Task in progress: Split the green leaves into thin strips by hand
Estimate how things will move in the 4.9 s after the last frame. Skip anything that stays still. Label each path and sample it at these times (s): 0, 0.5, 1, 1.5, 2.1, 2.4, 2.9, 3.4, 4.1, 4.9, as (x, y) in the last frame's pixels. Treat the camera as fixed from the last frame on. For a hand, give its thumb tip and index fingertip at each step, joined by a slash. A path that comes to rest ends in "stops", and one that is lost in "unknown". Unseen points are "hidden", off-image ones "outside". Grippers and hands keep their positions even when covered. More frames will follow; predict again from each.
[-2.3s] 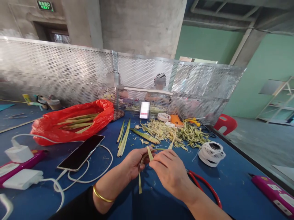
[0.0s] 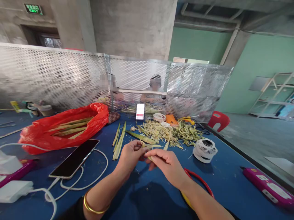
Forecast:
pale green split palm leaf: (148, 150) (153, 152) (154, 153) (149, 150) (148, 151) (150, 150) (152, 153) (156, 162) (158, 168) (153, 160)
left hand: (150, 147)/(146, 147) (156, 157)/(157, 157) (159, 158)/(159, 157) (150, 148)/(148, 151) (151, 150)/(149, 152) (151, 151)/(150, 153) (154, 157)/(153, 163) (155, 168)/(156, 173) (166, 171)/(163, 180) (155, 154)/(155, 160)
right hand: (152, 156)/(146, 156) (157, 149)/(157, 154) (156, 148)/(159, 154) (159, 152)/(153, 153) (159, 147)/(160, 157) (156, 152)/(161, 162) (154, 156)/(155, 152) (156, 151)/(159, 154) (156, 147)/(159, 152) (158, 149)/(158, 155)

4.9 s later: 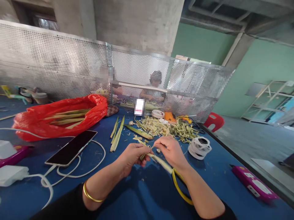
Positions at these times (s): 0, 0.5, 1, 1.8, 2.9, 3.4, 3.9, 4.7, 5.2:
pale green split palm leaf: (150, 153) (148, 146) (146, 142) (144, 143) (148, 144) (150, 146) (153, 153) (156, 160) (157, 160)
left hand: (152, 148)/(152, 154) (150, 142)/(148, 150) (147, 138)/(147, 144) (149, 141)/(148, 143) (151, 140)/(149, 149) (152, 141)/(148, 152) (158, 151)/(155, 158) (162, 166)/(154, 174) (162, 154)/(162, 168)
right hand: (156, 144)/(155, 149) (155, 143)/(154, 150) (155, 145)/(151, 143) (144, 154)/(146, 163) (151, 147)/(152, 154) (156, 140)/(154, 145) (157, 139)/(157, 148) (153, 146)/(157, 151) (156, 142)/(159, 149)

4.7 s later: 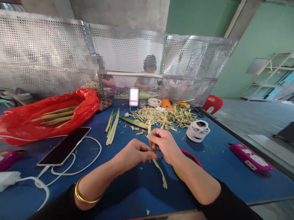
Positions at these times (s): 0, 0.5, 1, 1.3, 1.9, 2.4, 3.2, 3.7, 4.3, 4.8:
pale green split palm leaf: (151, 150) (152, 150) (149, 142) (146, 140) (138, 128) (140, 132) (141, 132) (141, 134) (141, 134) (145, 138)
left hand: (158, 155)/(150, 164) (157, 144)/(158, 157) (150, 137)/(153, 144) (147, 134)/(151, 144) (142, 130)/(144, 129) (143, 132)/(144, 133) (143, 132)/(145, 134) (145, 133)/(144, 137) (143, 133)/(145, 133) (150, 139)/(150, 140)
right hand: (148, 136)/(152, 140) (150, 132)/(153, 138) (157, 126)/(158, 134) (149, 131)/(151, 139) (169, 122)/(165, 126) (141, 142)/(143, 151) (150, 129)/(149, 133) (151, 131)/(150, 136) (149, 132)/(148, 135) (149, 131)/(147, 136)

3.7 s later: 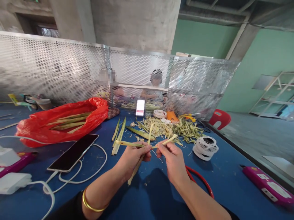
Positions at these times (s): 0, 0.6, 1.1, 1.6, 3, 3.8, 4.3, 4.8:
pale green split palm leaf: (149, 146) (148, 145) (152, 150) (154, 155) (149, 138) (148, 137) (153, 147) (150, 146)
left hand: (153, 145)/(151, 149) (150, 145)/(151, 145) (157, 152)/(157, 153) (157, 152)/(158, 158) (153, 138)/(153, 136) (149, 137)/(151, 136) (154, 145)/(156, 151) (154, 155)/(156, 162)
right hand: (159, 144)/(157, 149) (157, 144)/(156, 148) (157, 144)/(154, 148) (158, 143)/(154, 146) (147, 145)/(146, 151) (157, 139)/(156, 136) (157, 137)/(159, 142) (149, 146)/(150, 150)

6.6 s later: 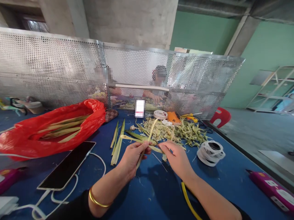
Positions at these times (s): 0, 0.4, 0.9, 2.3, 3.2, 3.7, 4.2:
pale green split palm leaf: (148, 144) (160, 155) (160, 149) (148, 152) (147, 152) (155, 154) (158, 150)
left hand: (149, 141)/(151, 143) (163, 161)/(162, 152) (153, 146)/(153, 138) (153, 143)/(154, 153) (151, 145)/(154, 149) (158, 148)/(159, 155) (161, 153)/(160, 153)
right hand: (161, 146)/(160, 153) (163, 144)/(162, 150) (164, 145)/(163, 147) (152, 168)/(148, 164) (150, 167)/(144, 163) (161, 148)/(161, 153) (162, 147)/(161, 151)

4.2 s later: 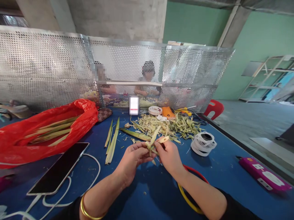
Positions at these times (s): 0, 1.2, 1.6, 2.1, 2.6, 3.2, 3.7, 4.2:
pale green split palm leaf: (151, 146) (153, 149) (153, 148) (145, 142) (147, 145) stops
left hand: (153, 149)/(153, 149) (154, 152)/(156, 153) (157, 153)/(156, 152) (147, 143)/(146, 143) (150, 146)/(150, 147) stops
right hand: (155, 142)/(155, 146) (156, 141)/(157, 149) (156, 142)/(160, 152) (155, 143)/(151, 139) (155, 143)/(152, 146) (155, 148)/(159, 154) (156, 150)/(160, 155) (154, 149)/(154, 153)

